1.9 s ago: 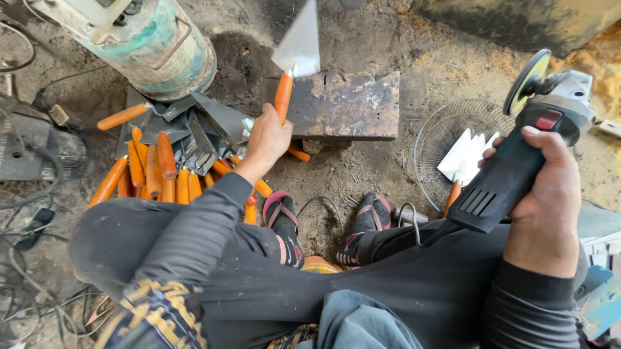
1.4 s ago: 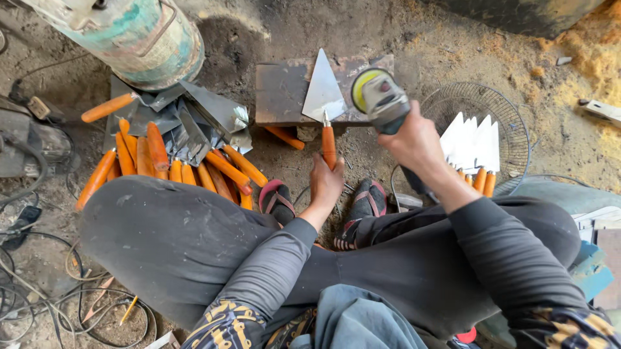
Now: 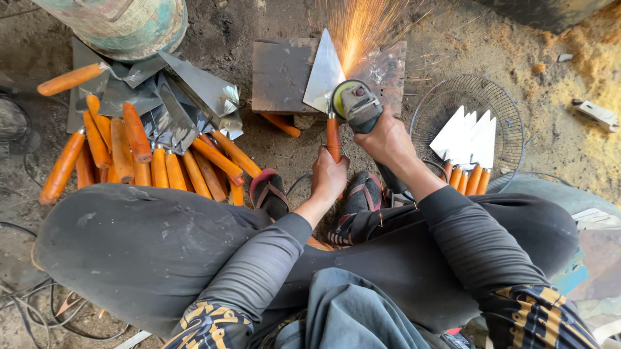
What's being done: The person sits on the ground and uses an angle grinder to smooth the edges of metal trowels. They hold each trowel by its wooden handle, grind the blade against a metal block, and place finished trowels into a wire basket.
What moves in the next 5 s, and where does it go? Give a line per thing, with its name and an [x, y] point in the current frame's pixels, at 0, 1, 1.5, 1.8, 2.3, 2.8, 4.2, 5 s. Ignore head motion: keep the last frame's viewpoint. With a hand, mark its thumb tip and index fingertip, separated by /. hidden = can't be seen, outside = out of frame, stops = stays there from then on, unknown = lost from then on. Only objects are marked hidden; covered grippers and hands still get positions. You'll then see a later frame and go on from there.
angle grinder: [367, 118] [374, 117] [374, 98] [371, 102] [368, 115] [371, 92] [376, 114] [353, 98]
left hand: [346, 156]/[333, 152] [345, 155]/[334, 151] [343, 156]/[333, 153] [344, 156]/[333, 154] [343, 153]/[331, 150] [340, 153]/[329, 151] [286, 129]/[280, 121] [277, 96]/[278, 92]
right hand: [363, 131]/[389, 108] [364, 133]/[392, 113] [360, 113]/[387, 93] [359, 119]/[385, 98] [358, 133]/[386, 110] [355, 108]/[385, 88] [366, 129]/[393, 106] [349, 121]/[369, 82]

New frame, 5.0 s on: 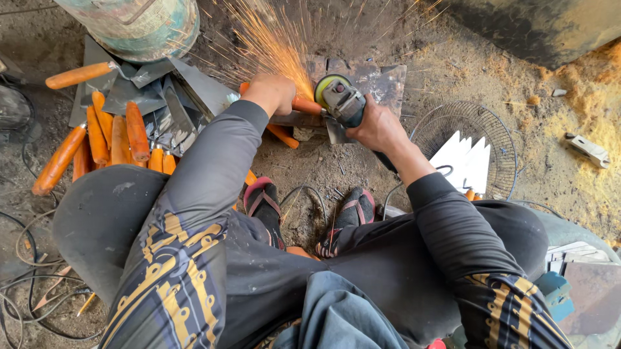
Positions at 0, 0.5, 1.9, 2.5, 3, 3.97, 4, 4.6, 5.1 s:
pointed steel trowel with orange wooden handle: [315, 109] [325, 110] [337, 116] [328, 137] [338, 123] [329, 125] [329, 126] [317, 136] [328, 127]
angle grinder: [352, 113] [368, 114] [387, 102] [353, 117] [377, 106] [399, 103] [399, 104] [343, 126] [393, 104]
left hand: [278, 107]/[280, 103] [278, 106]/[281, 101] [279, 119]/[278, 111] [310, 166]/[304, 162] [310, 166]/[305, 163] [291, 172]/[288, 168] stops
right hand: [348, 135]/[369, 99] [360, 134]/[386, 105] [376, 119]/[404, 95] [344, 132]/[370, 109] [365, 117]/[385, 107] [384, 110]/[405, 104] [385, 109]/[408, 104] [331, 144]/[358, 120] [378, 109]/[394, 104]

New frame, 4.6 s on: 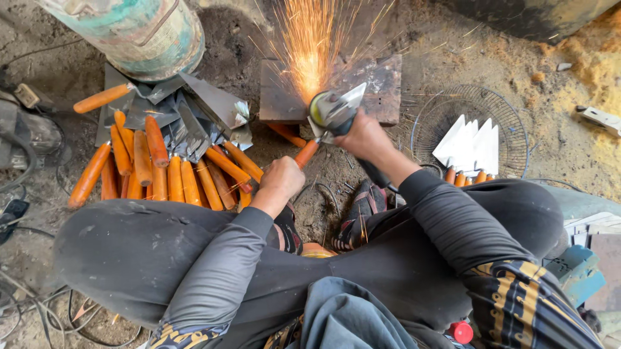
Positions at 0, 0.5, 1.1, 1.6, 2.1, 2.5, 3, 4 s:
pointed steel trowel with orange wooden handle: [319, 136] [329, 126] [320, 128] [327, 121] [321, 124] [325, 121] [322, 117] [318, 117]
angle grinder: [344, 123] [392, 96] [349, 114] [381, 98] [355, 116] [390, 105] [370, 130] [358, 130]
left hand: [298, 172]/[293, 168] [295, 171]/[293, 168] [296, 169]/[290, 165] [289, 169]/[287, 164] [286, 166]/[284, 161] [279, 161]/[276, 155] [270, 150]/[268, 145] [271, 152]/[269, 145]
right hand: [334, 142]/[359, 116] [377, 102]/[393, 96] [337, 127]/[361, 110] [369, 107]/[388, 95] [344, 131]/[368, 110] [377, 114]/[398, 102] [360, 147]/[383, 124] [354, 149]/[376, 125]

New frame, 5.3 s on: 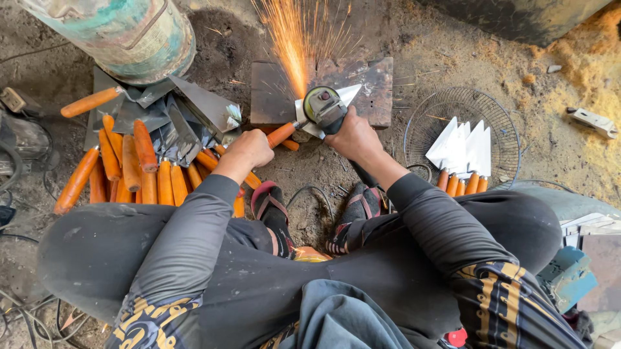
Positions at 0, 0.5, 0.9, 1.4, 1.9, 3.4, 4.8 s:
pointed steel trowel with orange wooden handle: [304, 120] [313, 118] [295, 128] [324, 112] [331, 112] [327, 115] [326, 112]
angle grinder: [334, 122] [366, 105] [322, 115] [409, 94] [376, 109] [355, 121] [353, 128]
left hand: [261, 155]/[261, 147] [262, 155]/[262, 148] [264, 155]/[263, 148] [282, 144]/[272, 129] [323, 157]/[315, 164] stops
right hand: [327, 139]/[353, 114] [354, 115]/[375, 97] [320, 134]/[344, 102] [394, 96]/[405, 88] [362, 123]/[384, 106] [348, 141]/[371, 110] [346, 145]/[369, 119]

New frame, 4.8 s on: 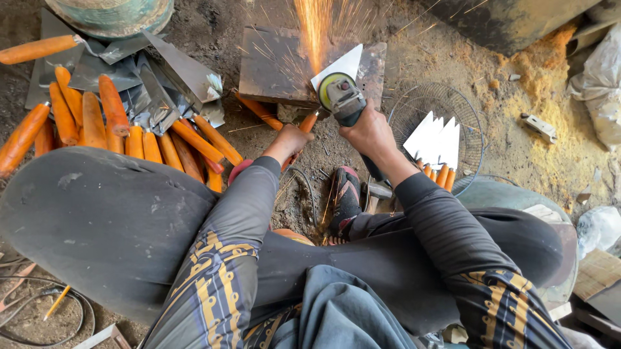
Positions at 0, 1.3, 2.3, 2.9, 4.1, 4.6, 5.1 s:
pointed steel trowel with orange wooden handle: [317, 93] [318, 93] [316, 113] [320, 89] [320, 91] [320, 90] [309, 124]
angle grinder: [350, 111] [349, 105] [344, 110] [354, 122] [360, 115] [362, 110] [330, 114]
left hand: [313, 138]/[304, 146] [313, 137]/[304, 144] [314, 138]/[305, 147] [314, 140]/[311, 143] [311, 136]/[304, 146] [308, 134]/[302, 144] [294, 153]/[285, 157]
right hand: [341, 129]/[367, 105] [345, 125]/[368, 96] [338, 126]/[360, 103] [346, 143]/[371, 112] [348, 131]/[369, 112] [347, 127]/[370, 110] [324, 135]/[347, 109]

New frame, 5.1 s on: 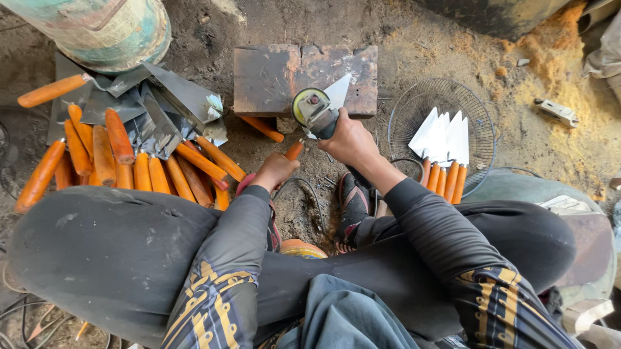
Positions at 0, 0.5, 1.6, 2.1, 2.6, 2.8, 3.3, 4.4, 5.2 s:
pointed steel trowel with orange wooden handle: [309, 135] [319, 125] [311, 132] [321, 123] [306, 138] [310, 127] [317, 121] [304, 133] [309, 115]
angle grinder: [325, 124] [360, 104] [335, 119] [390, 93] [326, 123] [340, 114] [363, 100] [331, 125] [354, 128]
left hand: [296, 164]/[288, 169] [301, 166]/[289, 172] [299, 168]/[286, 171] [299, 166]/[287, 175] [298, 164]/[286, 171] [299, 164]/[286, 165] [298, 163]/[287, 170] [294, 161]/[284, 168] [282, 151]/[266, 156]
right hand: [321, 146]/[342, 118] [348, 117]/[371, 98] [329, 140]/[348, 114] [373, 101]/[382, 96] [323, 142]/[346, 113] [333, 132]/[354, 111] [350, 112]/[375, 97] [327, 145]/[347, 119] [348, 145]/[366, 123]

